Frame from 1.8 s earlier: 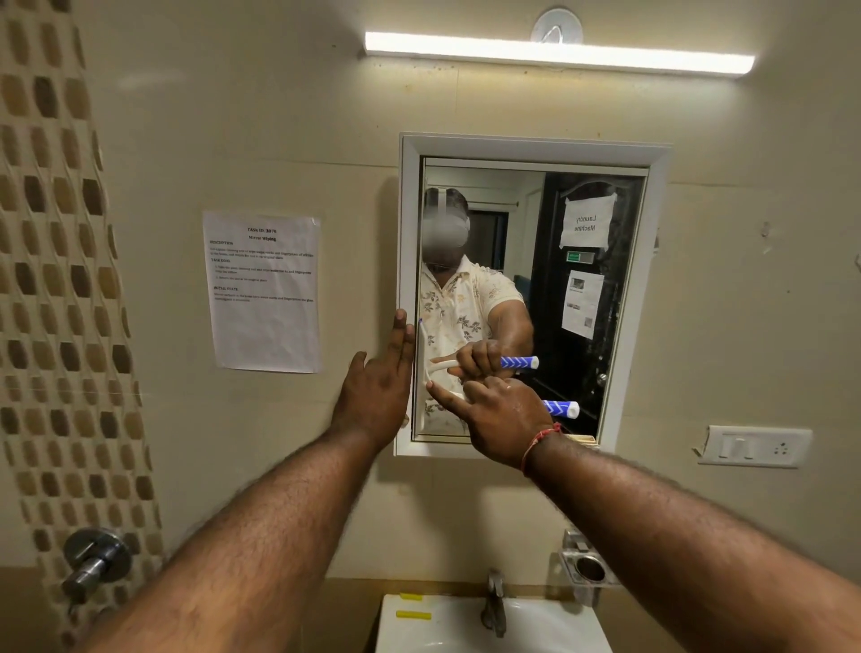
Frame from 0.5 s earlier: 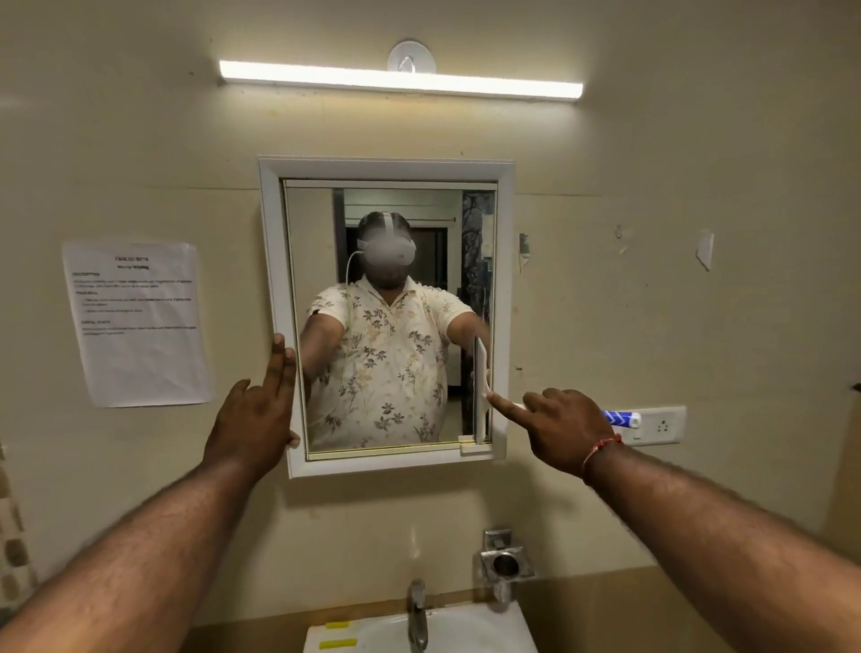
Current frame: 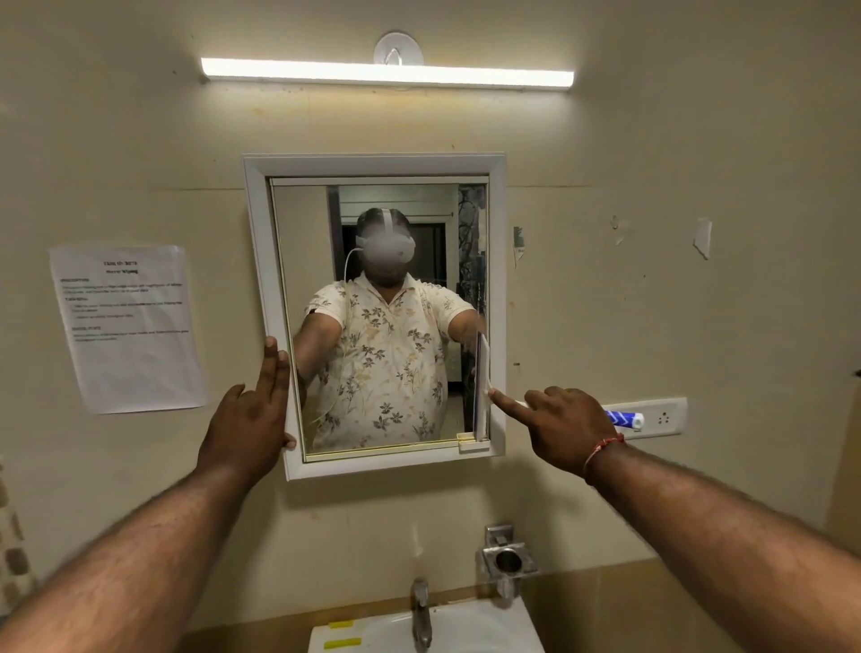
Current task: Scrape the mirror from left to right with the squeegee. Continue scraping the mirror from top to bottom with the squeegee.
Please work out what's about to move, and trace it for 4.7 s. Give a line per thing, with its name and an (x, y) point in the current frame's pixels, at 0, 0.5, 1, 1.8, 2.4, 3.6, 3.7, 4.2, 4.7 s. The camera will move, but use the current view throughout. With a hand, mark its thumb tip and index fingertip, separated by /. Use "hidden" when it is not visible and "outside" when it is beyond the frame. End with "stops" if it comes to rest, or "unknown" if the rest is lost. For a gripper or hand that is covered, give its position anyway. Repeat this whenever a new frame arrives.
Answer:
white squeegee with blue patterned handle: (541, 409) (536, 414) (459, 324) (338, 237) (337, 243) (341, 413) (343, 414) (350, 465) (351, 503)
left hand: (282, 452)/(274, 356) (280, 474)/(275, 360) (272, 364)/(253, 257) (273, 301)/(227, 151) (269, 303)/(227, 160) (284, 454)/(258, 339) (288, 465)/(263, 354) (291, 492)/(273, 393) (300, 515)/(278, 418)
right hand: (543, 428)/(499, 388) (527, 422)/(488, 383) (451, 317)/(448, 280) (324, 203)/(330, 174) (326, 226)/(327, 186) (339, 419)/(348, 365) (341, 422)/(350, 367) (348, 480)/(355, 420) (351, 505)/(358, 452)

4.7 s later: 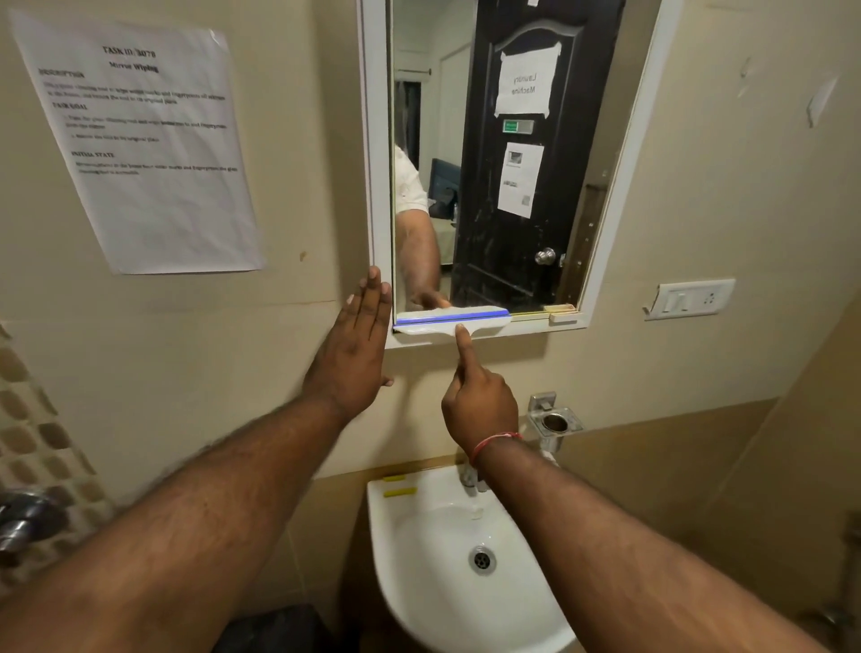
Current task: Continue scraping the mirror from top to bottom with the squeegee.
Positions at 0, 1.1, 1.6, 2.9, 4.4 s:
white squeegee with blue patterned handle: (463, 370) (596, 46) (593, 27) (565, 129) (519, 350)
left hand: (399, 383)/(378, 281) (404, 117)/outside (394, 137)/outside (401, 189)/(383, 33) (389, 358)/(390, 252)
right hand: (462, 372)/(467, 319) outside outside (548, 102)/(569, 31) (511, 354)/(520, 298)

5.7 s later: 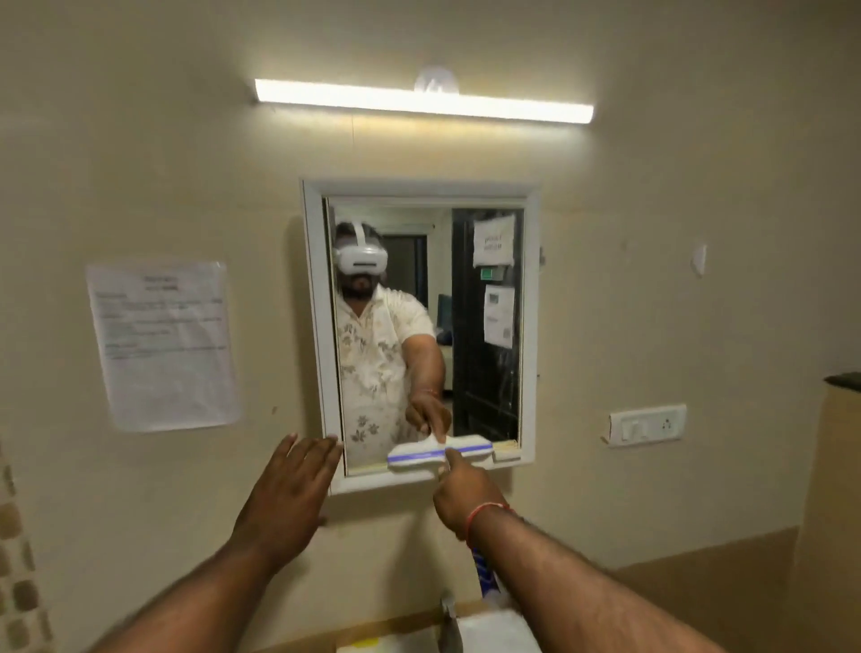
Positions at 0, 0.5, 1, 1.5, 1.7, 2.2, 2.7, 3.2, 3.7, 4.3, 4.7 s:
white squeegee with blue patterned handle: (457, 491) (496, 293) (483, 257) (480, 253) (480, 255) (483, 289) (482, 354) (485, 417) (488, 473) (488, 496) (488, 497)
left hand: (309, 560)/(327, 460) (339, 313)/(309, 191) (337, 318)/(308, 189) (339, 317)/(303, 186) (339, 316)/(304, 189) (327, 337)/(314, 207) (338, 416)/(324, 296) (334, 480)/(331, 366) (345, 510)/(333, 403) (352, 540)/(332, 441) (357, 553)/(336, 454)
right hand: (441, 481)/(444, 450) (486, 263)/(483, 241) (473, 221)/(475, 200) (471, 213)/(473, 198) (472, 213)/(476, 197) (476, 252)/(481, 231) (475, 321)/(473, 296) (475, 389)/(475, 359) (477, 447)/(483, 424) (480, 469)/(486, 444) (481, 472)/(487, 445)

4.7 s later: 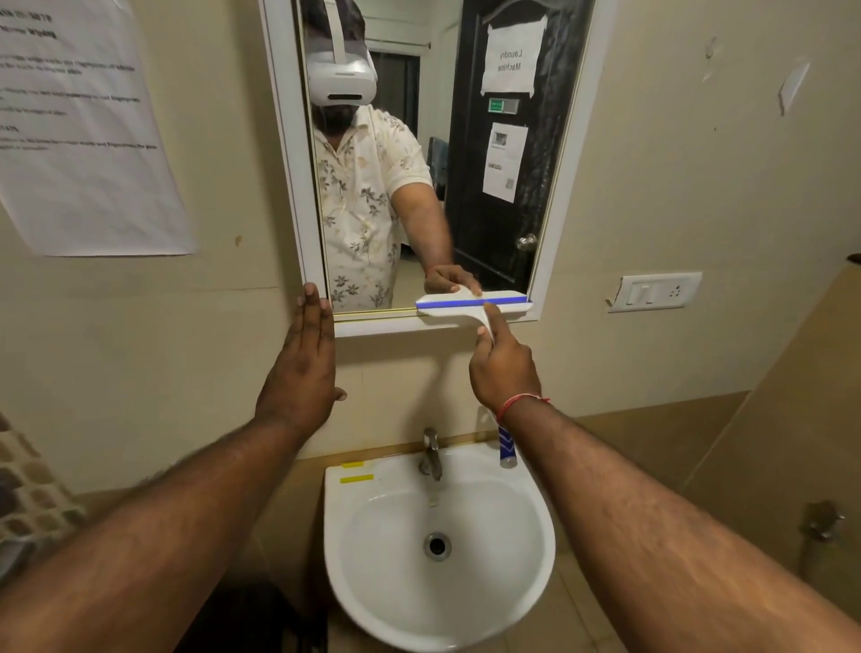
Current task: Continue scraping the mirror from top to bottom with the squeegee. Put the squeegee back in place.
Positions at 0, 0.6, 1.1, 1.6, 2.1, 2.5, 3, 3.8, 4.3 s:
white squeegee with blue patterned handle: (490, 353) (489, 353) (481, 515) (472, 577) (465, 562) (456, 578) (332, 579) outside (204, 652)
left hand: (345, 399)/(318, 298) (350, 416)/(320, 318) (365, 565)/(337, 476) (405, 608)/(375, 529) (412, 606)/(380, 527) (399, 598)/(365, 523) (288, 635)/(240, 582) outside outside
right hand: (485, 327)/(493, 300) (483, 327)/(494, 300) (466, 484)/(470, 459) (465, 550)/(467, 522) (459, 534)/(460, 508) (448, 553)/(444, 530) (310, 563)/(313, 535) outside/(210, 636) outside/(202, 625)

